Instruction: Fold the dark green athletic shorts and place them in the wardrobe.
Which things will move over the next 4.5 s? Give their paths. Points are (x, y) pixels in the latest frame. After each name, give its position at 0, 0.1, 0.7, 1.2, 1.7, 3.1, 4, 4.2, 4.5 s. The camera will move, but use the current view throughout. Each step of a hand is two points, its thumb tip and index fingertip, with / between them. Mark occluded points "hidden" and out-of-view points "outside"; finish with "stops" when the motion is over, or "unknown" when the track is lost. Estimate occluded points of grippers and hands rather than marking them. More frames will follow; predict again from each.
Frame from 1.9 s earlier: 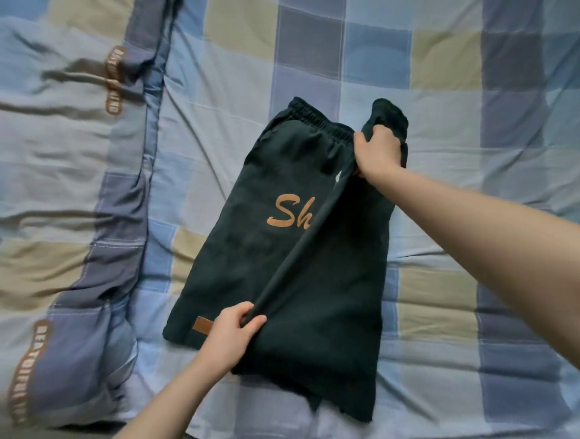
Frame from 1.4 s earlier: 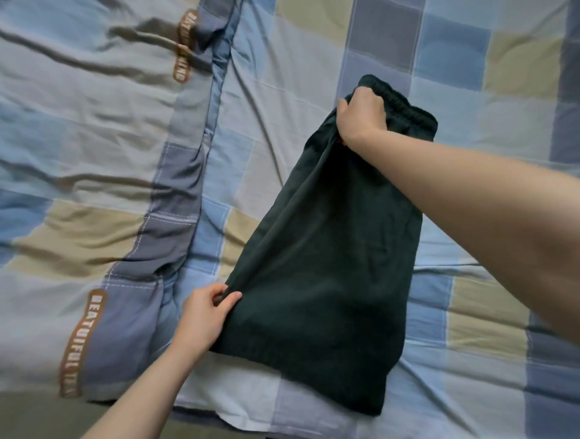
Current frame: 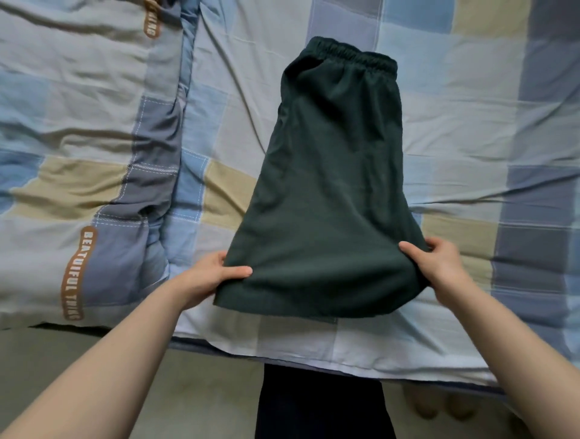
dark green athletic shorts: (331, 190) (340, 196) (340, 194) (341, 199) (337, 195) (335, 196) (328, 194) stops
left hand: (253, 272)/(254, 260) (269, 286)/(274, 280) (270, 290)/(276, 285) (253, 303)/(238, 282) (399, 281)/(385, 268) (256, 259)/(253, 264) (353, 294)/(352, 297) (327, 298)/(327, 295) (253, 249)/(287, 240)
right hand: (398, 243)/(406, 246) (427, 237)/(435, 246) (400, 292)/(391, 278) (429, 319)/(438, 332) (418, 275)/(402, 266) (421, 261)/(418, 259) (377, 270)/(354, 262) (394, 272)/(364, 263) (381, 262)/(354, 254)

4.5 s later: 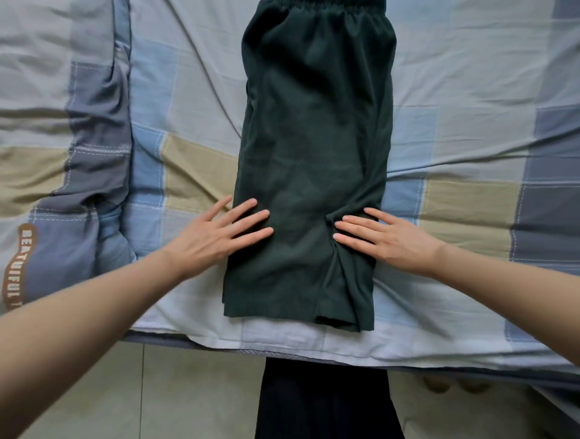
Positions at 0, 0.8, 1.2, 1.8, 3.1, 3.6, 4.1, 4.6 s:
dark green athletic shorts: (313, 167) (308, 110) (321, 116) (321, 125) (326, 181) (327, 189) (330, 194) (393, 261)
left hand: (224, 235)/(264, 222) (246, 157)/(248, 166) (243, 172)/(242, 178) (243, 199)/(230, 202) (287, 204)/(265, 199) (265, 198)/(248, 187) (290, 196)/(266, 183) (334, 279)/(299, 238)
right hand: (374, 240)/(343, 232) (377, 159)/(375, 175) (388, 206)/(385, 204) (389, 198)/(395, 191) (399, 184)/(400, 190) (406, 187)/(425, 169) (384, 199)/(392, 164) (550, 304)/(565, 246)

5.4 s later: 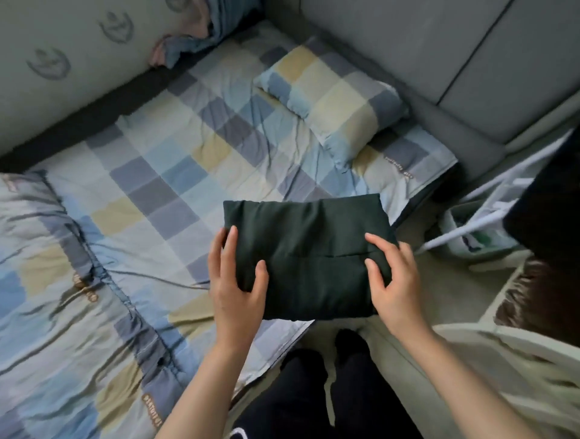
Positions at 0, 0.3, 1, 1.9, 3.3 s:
dark green athletic shorts: (308, 258) (410, 305) outside outside outside
left hand: (259, 261)/(234, 230) (353, 283)/(355, 259) outside outside outside
right hand: (370, 261)/(367, 236) (485, 341)/(495, 314) outside outside unknown

